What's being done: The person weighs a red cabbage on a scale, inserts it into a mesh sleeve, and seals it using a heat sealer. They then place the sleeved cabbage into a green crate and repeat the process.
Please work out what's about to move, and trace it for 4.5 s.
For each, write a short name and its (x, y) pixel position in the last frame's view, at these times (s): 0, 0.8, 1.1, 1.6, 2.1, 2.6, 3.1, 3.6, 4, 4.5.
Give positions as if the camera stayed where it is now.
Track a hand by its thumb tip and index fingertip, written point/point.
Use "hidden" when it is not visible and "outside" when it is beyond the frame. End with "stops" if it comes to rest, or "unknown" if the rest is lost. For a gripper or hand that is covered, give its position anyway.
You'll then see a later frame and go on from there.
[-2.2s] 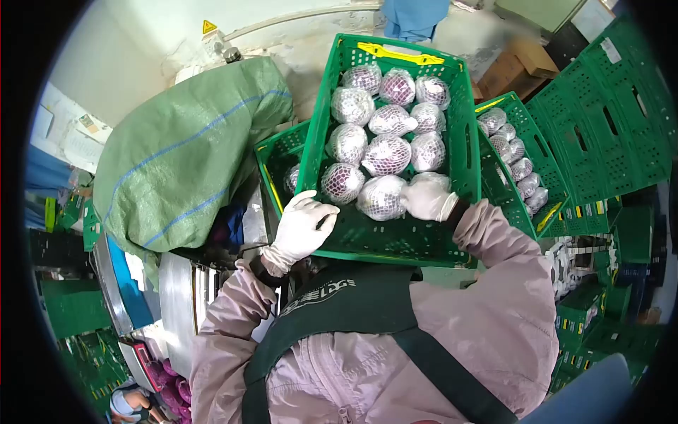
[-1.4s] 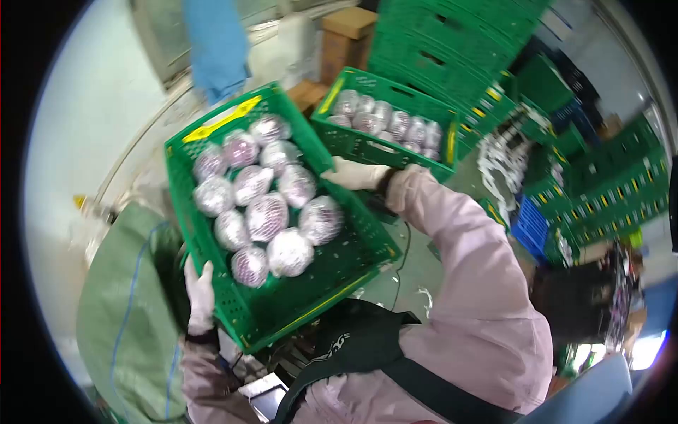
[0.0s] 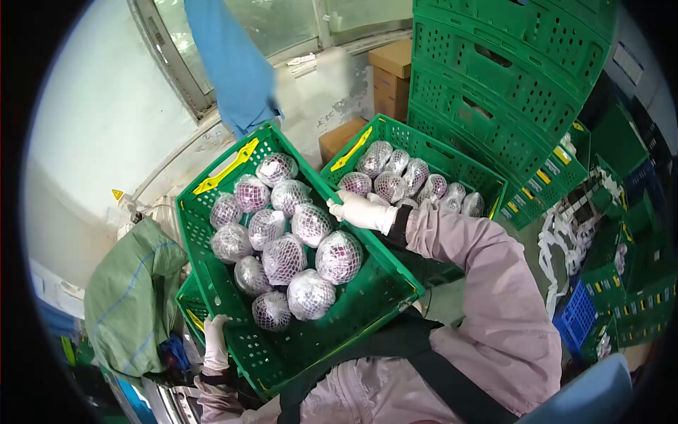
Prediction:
green crate of wrapped cabbages: (291, 254) (384, 294) (422, 284) (511, 329) (455, 270) (415, 243) (430, 216) (354, 116) (319, 102) (328, 105)
wrapped cabbage in white mesh: (339, 257) (410, 219) (409, 218) (461, 180) (462, 184) (462, 184) (462, 184) (462, 185) (461, 184) (455, 182)
left hand: (223, 314)/(227, 312) (283, 243)/(286, 240) (284, 242)/(294, 243) (404, 259)/(401, 262) unknown
right hand: (326, 210)/(327, 206) (470, 287)/(478, 253) (416, 294)/(437, 294) (528, 200)/(527, 201) (528, 222)/(520, 219) (526, 219)/(518, 221) (528, 220)/(519, 215) (518, 231)/(521, 224) (511, 223)/(510, 216) (517, 227)/(518, 216)

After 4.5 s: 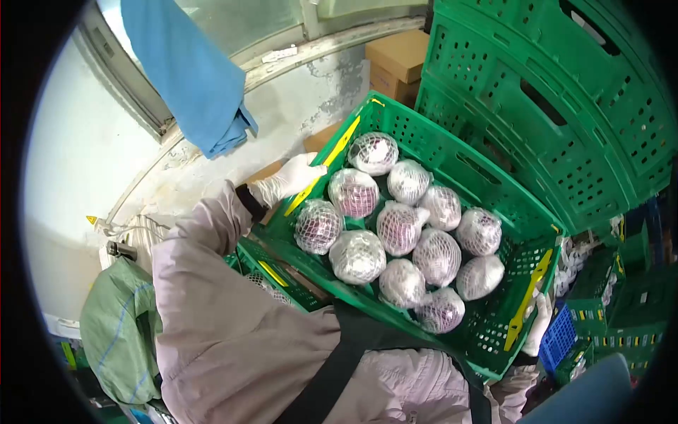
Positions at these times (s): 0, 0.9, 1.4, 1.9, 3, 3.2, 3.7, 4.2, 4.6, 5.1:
green crate of wrapped cabbages: (411, 235) (336, 308) (403, 257) (434, 286) outside outside outside hidden hidden hidden
left hand: (325, 169)/(327, 167) (289, 189)/(279, 189) (223, 196)/(231, 192) (302, 341)/(294, 338) (226, 401)/(213, 400) (228, 403)/(215, 401) (228, 404)/(216, 401) outside outside unknown
right hand: (540, 295)/(542, 282) (529, 293)/(528, 280) (527, 297)/(527, 282) (529, 290)/(527, 278) (288, 346)/(279, 334) (270, 323)/(244, 314) (241, 326)/(222, 304) (236, 357)/(213, 353) (220, 366)/(208, 359) outside

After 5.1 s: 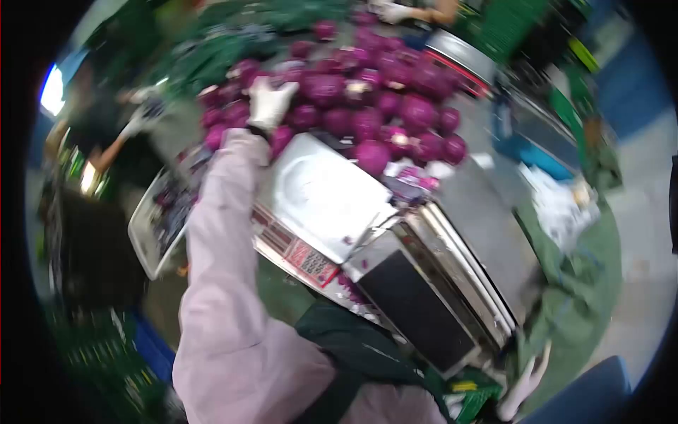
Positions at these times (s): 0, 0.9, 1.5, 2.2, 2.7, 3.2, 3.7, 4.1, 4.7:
red cabbage with dark outer leaf: (284, 83) (290, 82) (291, 82) (349, 212) (349, 202) stops
white foam mesh sleeve: hidden hidden hidden hidden (567, 227) (477, 345) (455, 339) (445, 319) (356, 199)
left hand: (295, 86)/(276, 82) (293, 74)/(280, 73) (283, 73)/(283, 76) (351, 233)/(330, 202) (336, 209)/(310, 192) (438, 286)/(444, 260) (392, 299)/(397, 292) (360, 266)/(367, 269) (313, 185)/(323, 192)
right hand: (534, 359)/(547, 346) (540, 213)/(538, 209) (543, 222)/(546, 221) (544, 239)/(545, 235) (571, 228)/(569, 227) (472, 289)/(462, 274) (402, 285)/(396, 262) (413, 278)/(388, 282) (388, 179)/(396, 171)

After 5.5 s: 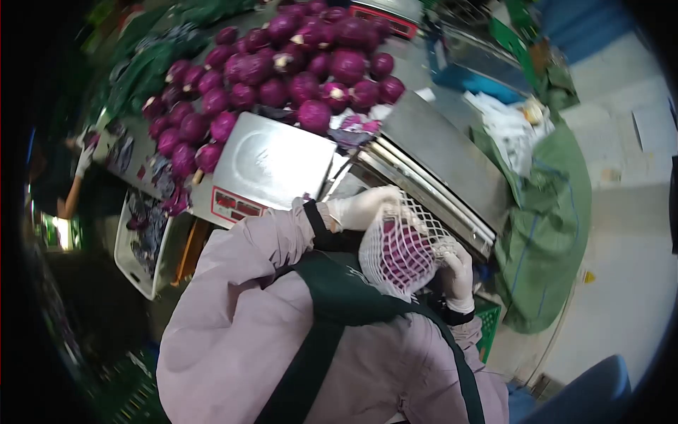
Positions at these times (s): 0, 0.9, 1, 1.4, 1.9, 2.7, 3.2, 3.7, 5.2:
red cabbage with dark outer leaf: (404, 250) (431, 266) (446, 249) (474, 172) (479, 178) (479, 175) (444, 243) (415, 248) (457, 361)
white foam mesh sleeve: (399, 248) (430, 263) (445, 247) (472, 174) (477, 182) (478, 176) (443, 243) (414, 248) (456, 360)
sheet of clear cling film: hidden hidden hidden hidden (453, 198) (479, 157) (450, 242) (419, 252) (456, 360)
left hand: (399, 197)/(403, 210) (466, 239)/(463, 244) (487, 215)/(482, 216) (482, 167)/(467, 142) (416, 172)/(430, 177) (460, 179)/(476, 152) (416, 224)/(407, 239) (368, 233)/(364, 243) (504, 354)/(505, 348)
right hand: (444, 255)/(433, 250) (468, 263)/(433, 247) (481, 255)/(447, 235) (487, 180)/(490, 173) (482, 228)/(477, 221) (477, 194)/(489, 172) (465, 267)/(443, 268) (453, 286)/(443, 284) (453, 358)/(457, 355)

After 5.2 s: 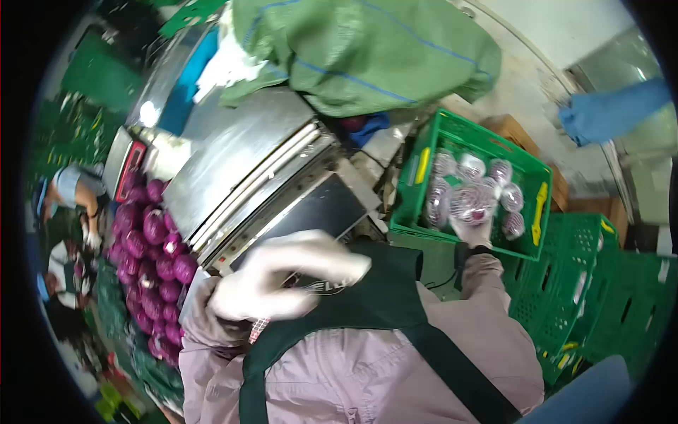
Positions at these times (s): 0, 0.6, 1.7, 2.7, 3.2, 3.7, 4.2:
steel lid of wrapping machine: (235, 159) (236, 155) (183, 124) (193, 117) (193, 117) (179, 123) (219, 161)
yellow roll of cling film: hidden hidden (200, 167) (232, 159) (217, 168) (188, 181) hidden
left hand: (325, 304)/(352, 267) (143, 286)/(147, 270) (134, 205)/(136, 196) (200, 180)/(200, 185) (196, 185)/(177, 181) (189, 278)/(181, 266) (160, 281)/(158, 275)
right hand: (463, 211)/(467, 198) (311, 119)/(307, 106) (219, 65)/(213, 61) (254, 149)/(233, 124) (250, 160)/(225, 137) (157, 103)/(145, 87) (230, 180)/(233, 173)

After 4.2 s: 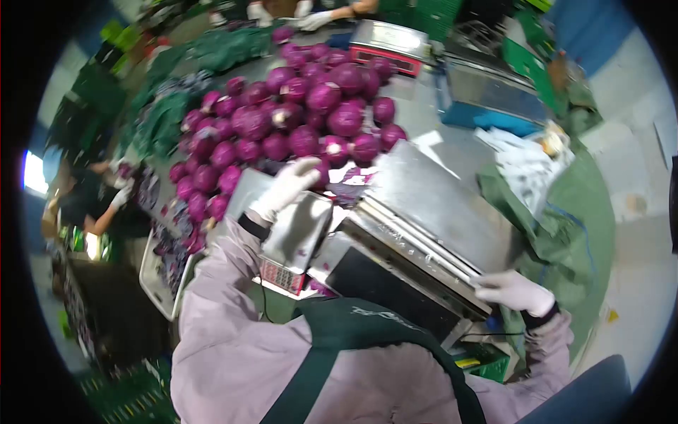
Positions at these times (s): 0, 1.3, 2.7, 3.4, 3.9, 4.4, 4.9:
smooth red cabbage: (345, 119) (352, 119) (250, 238) (275, 267) (419, 272) (481, 235) (481, 235)
white foam mesh sleeve: hidden (559, 232) (313, 304) (271, 263) (419, 269) (477, 234) (477, 234)
left hand: (315, 174)/(316, 162) (351, 137)/(359, 106) (279, 256)/(293, 250) (247, 244)/(264, 244) (418, 219)/(417, 210) (470, 233)/(466, 208) (393, 252)/(394, 254)
right hand: (480, 296)/(476, 281) (553, 192)/(561, 179) (318, 290)/(313, 296) (283, 249)/(291, 252) (459, 272)/(436, 253) (501, 260)/(502, 251) (477, 307)/(474, 305)

